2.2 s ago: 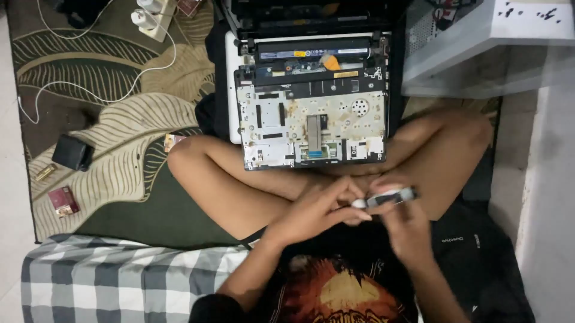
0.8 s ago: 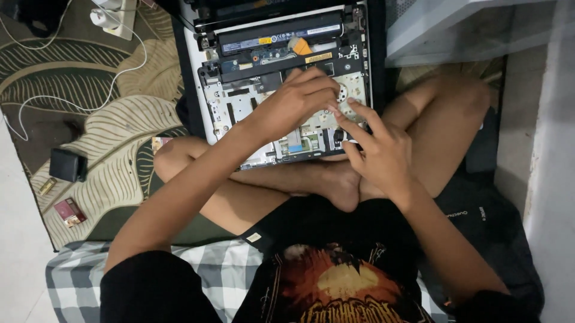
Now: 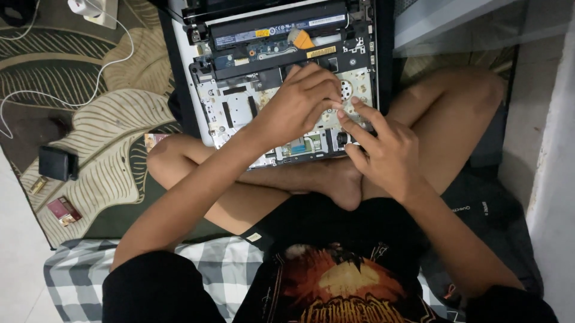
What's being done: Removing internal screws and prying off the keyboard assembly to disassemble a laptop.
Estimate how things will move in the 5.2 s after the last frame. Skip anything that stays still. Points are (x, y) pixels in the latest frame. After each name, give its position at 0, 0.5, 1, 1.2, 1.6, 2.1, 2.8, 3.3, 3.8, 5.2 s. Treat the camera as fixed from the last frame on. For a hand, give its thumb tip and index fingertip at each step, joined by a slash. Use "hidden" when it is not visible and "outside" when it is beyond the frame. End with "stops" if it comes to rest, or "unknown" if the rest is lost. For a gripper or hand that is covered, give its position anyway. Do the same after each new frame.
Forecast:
black and white screwdriver: (344, 139) (387, 108) (371, 106) (365, 106) (358, 104) (413, 111) (365, 139) (365, 139) (354, 146) (355, 150)
right hand: (349, 136)/(340, 119) (372, 105)/(371, 88) (360, 106)/(356, 94) (350, 108)/(350, 97) (343, 106)/(346, 98) (406, 108)/(394, 103) (344, 130)/(356, 122) (348, 127)/(359, 120) (337, 134)/(349, 128) (350, 157)/(357, 139)

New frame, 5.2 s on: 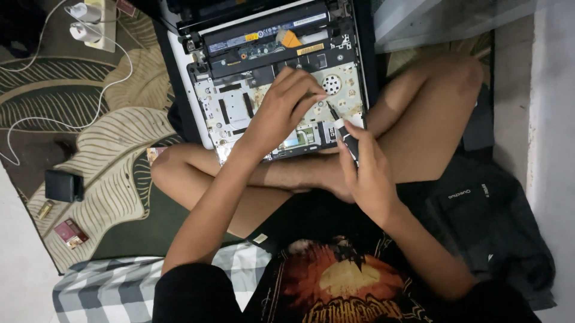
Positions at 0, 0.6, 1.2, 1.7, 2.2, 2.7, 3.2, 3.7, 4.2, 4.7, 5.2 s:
black and white screwdriver: (346, 137) (343, 133) (339, 125) (346, 123) (351, 119) (356, 118) (350, 125) (343, 125) (344, 124) (346, 119) (344, 119)
right hand: (342, 144)/(346, 127) (337, 137)/(342, 128) (333, 136)/(340, 122) (339, 132)/(347, 120) (354, 110)/(355, 111) (354, 119)/(361, 113) (344, 129)/(344, 118) (342, 129)/(342, 120) (345, 122)/(345, 119) (342, 121)/(335, 112) (338, 113)/(334, 111)

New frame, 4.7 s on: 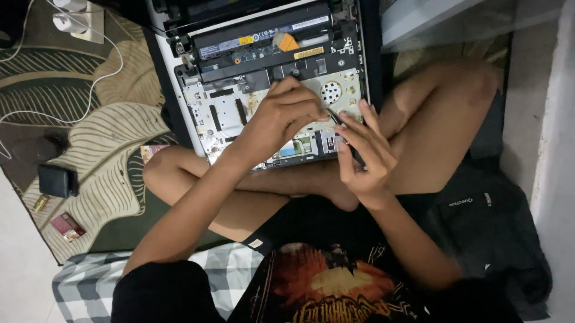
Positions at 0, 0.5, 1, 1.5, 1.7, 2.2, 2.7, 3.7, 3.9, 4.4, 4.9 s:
black and white screwdriver: (347, 135) (344, 134) (346, 135) (351, 131) (348, 127) (352, 122) (398, 112) (354, 116) (358, 116) (415, 137) (419, 144)
small piece of clear tape: hidden hidden hidden hidden hidden (325, 108) (320, 102) (312, 93) (317, 85) (129, 179) (139, 192)
left hand: (323, 112)/(321, 121) (324, 111)/(321, 121) (325, 110)/(322, 112) (323, 111)/(318, 111) (322, 114)/(318, 114) (326, 111)/(315, 114) (321, 115)/(327, 98) (309, 93)/(308, 91) (316, 89)/(318, 86) (134, 189)/(162, 203) (135, 197)/(134, 188)
right hand: (342, 137)/(335, 127) (338, 128)/(334, 124) (328, 127)/(340, 117) (340, 126)/(350, 110) (335, 128)/(349, 116) (352, 126)/(346, 126) (402, 129)/(402, 93) (335, 110)/(335, 107) (338, 110)/(335, 105) (398, 124)/(397, 116) (406, 131)/(408, 124)

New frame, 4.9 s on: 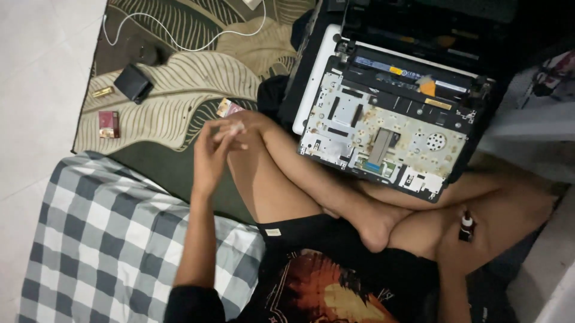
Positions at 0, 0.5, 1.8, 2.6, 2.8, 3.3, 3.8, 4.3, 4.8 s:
black and white screwdriver: (466, 226) (464, 225) (461, 236) (477, 187) (462, 175) (451, 154) (421, 132) (415, 125) (414, 124)
small piece of clear tape: (237, 129) (261, 121) hidden hidden hidden hidden hidden hidden hidden
left hand: (234, 130)/(234, 124) (252, 119)/(256, 122) (357, 132)/(359, 127) (293, 136)/(290, 124) (306, 145)/(299, 134) (351, 146)/(355, 133) (366, 170)/(378, 142) stops
right hand: (460, 209)/(464, 205) (463, 213)/(465, 209) (471, 225)/(459, 213) (455, 181)/(441, 179) (439, 173)/(428, 164) (428, 160)/(483, 134) (399, 137)/(413, 118) (393, 132)/(438, 115) (391, 130)/(432, 116)

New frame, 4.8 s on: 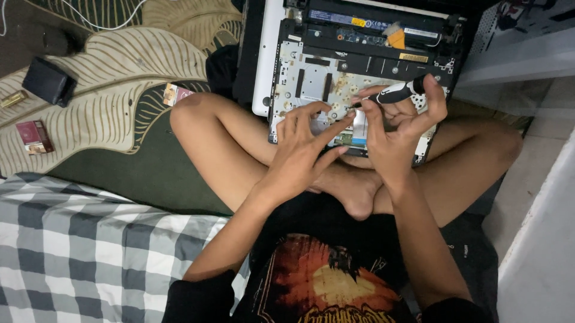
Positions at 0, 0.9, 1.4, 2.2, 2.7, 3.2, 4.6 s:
black and white screwdriver: (395, 92) (386, 94) (391, 93) (364, 118) (363, 118) (362, 119) (369, 109)
left hand: (344, 147)/(351, 116) (347, 116)/(352, 75) (345, 115)/(352, 75) (345, 114)/(352, 73) (345, 119)/(344, 63) (349, 123)/(347, 71) (342, 103)/(353, 81)
right hand: (369, 101)/(417, 81) (367, 101)/(411, 77) (369, 98)/(417, 76) (365, 117)/(371, 113) (341, 116)/(375, 101) (350, 115)/(370, 108) (353, 111)/(384, 92)

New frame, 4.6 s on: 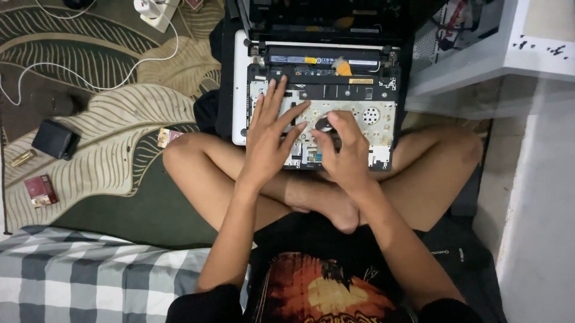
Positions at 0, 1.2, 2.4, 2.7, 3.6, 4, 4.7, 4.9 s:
black and white screwdriver: (325, 127) (326, 123) (328, 123) (324, 123) (384, 120) (446, 153) (452, 181) (449, 182)
tiny black screw: hidden hidden hidden hidden (330, 137) (373, 158) hidden hidden
left hand: (306, 125)/(311, 106) (305, 124)/(315, 103) (303, 124)/(313, 103) (304, 123)/(313, 104) (294, 129)/(298, 120) (366, 158)/(369, 159) outside outside
right hand: (315, 130)/(331, 111) (318, 128)/(333, 111) (310, 133)/(331, 121) (317, 127)/(331, 114) (362, 130)/(427, 107) (421, 154)/(509, 148) (434, 183)/(483, 183) (430, 183)/(478, 182)

